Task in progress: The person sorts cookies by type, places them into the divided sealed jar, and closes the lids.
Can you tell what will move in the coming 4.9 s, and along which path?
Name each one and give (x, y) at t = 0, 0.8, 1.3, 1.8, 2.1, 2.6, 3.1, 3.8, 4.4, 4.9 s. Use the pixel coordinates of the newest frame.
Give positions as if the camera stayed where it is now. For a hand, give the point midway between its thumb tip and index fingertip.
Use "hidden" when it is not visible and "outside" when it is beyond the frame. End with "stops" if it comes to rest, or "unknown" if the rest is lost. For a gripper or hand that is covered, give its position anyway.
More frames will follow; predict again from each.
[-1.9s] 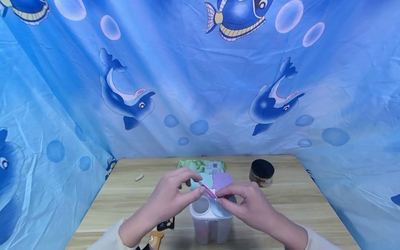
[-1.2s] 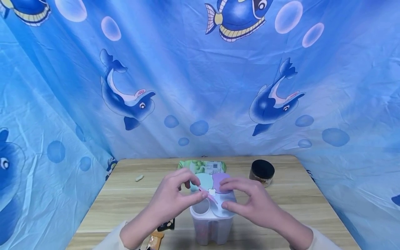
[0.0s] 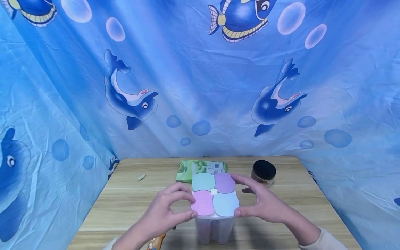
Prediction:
left hand: (193, 211) (193, 193) (193, 193) (193, 192) (189, 185) (186, 178) (187, 181) (177, 193) (176, 214) (178, 213)
right hand: (230, 195) (228, 194) (228, 194) (229, 193) (230, 193) (235, 206) (237, 231) (239, 213) (238, 187) (234, 189)

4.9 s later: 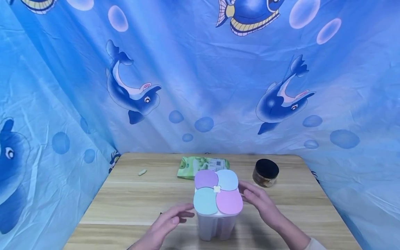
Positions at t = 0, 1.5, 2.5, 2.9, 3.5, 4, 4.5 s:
left hand: (181, 211) (195, 195) (196, 213) (196, 210) (200, 193) (207, 182) (206, 184)
right hand: (237, 187) (231, 192) stops

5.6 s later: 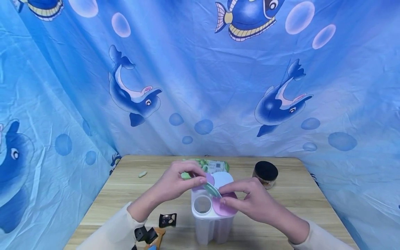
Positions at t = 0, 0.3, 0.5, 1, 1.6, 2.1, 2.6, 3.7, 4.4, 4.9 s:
black cookie packet: (168, 220) (168, 220) (168, 220) (168, 220) (168, 219) (166, 216) (173, 193) (197, 191) (200, 199) (203, 199)
left hand: (202, 181) (181, 182) (172, 198) (166, 222) (164, 222) (163, 216) (167, 193) (191, 191) (195, 202) (198, 198)

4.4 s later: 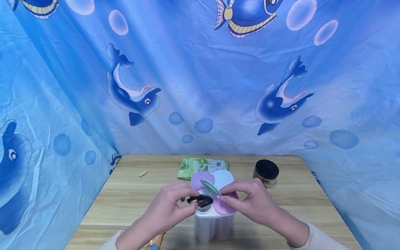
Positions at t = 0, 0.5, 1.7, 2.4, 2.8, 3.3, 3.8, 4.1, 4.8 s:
left hand: (195, 203) (198, 198) (204, 213) (167, 216) (157, 223) (155, 231) (152, 237) (151, 237) (152, 231)

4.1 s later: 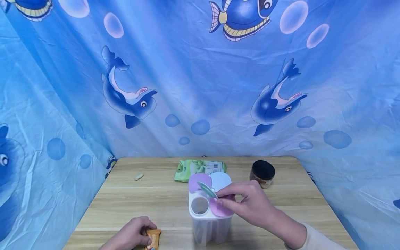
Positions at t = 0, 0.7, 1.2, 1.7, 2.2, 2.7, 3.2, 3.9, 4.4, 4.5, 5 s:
orange cookie packet: (152, 239) (152, 235) (157, 210) (177, 196) (191, 197) (202, 205) (205, 206) hidden hidden hidden hidden
left hand: (148, 241) (149, 234) (154, 205) (165, 192) (181, 195) (193, 203) (202, 210) (199, 211) (190, 210) (181, 210) (143, 231)

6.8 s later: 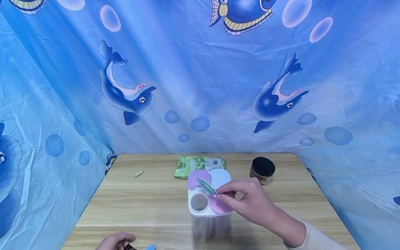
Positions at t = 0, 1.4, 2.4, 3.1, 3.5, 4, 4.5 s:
black cookie packet: (129, 247) (160, 201) (194, 200) (199, 202) hidden hidden hidden
left hand: outside (153, 203) (190, 200) (201, 204) (200, 207) (173, 210) (148, 240)

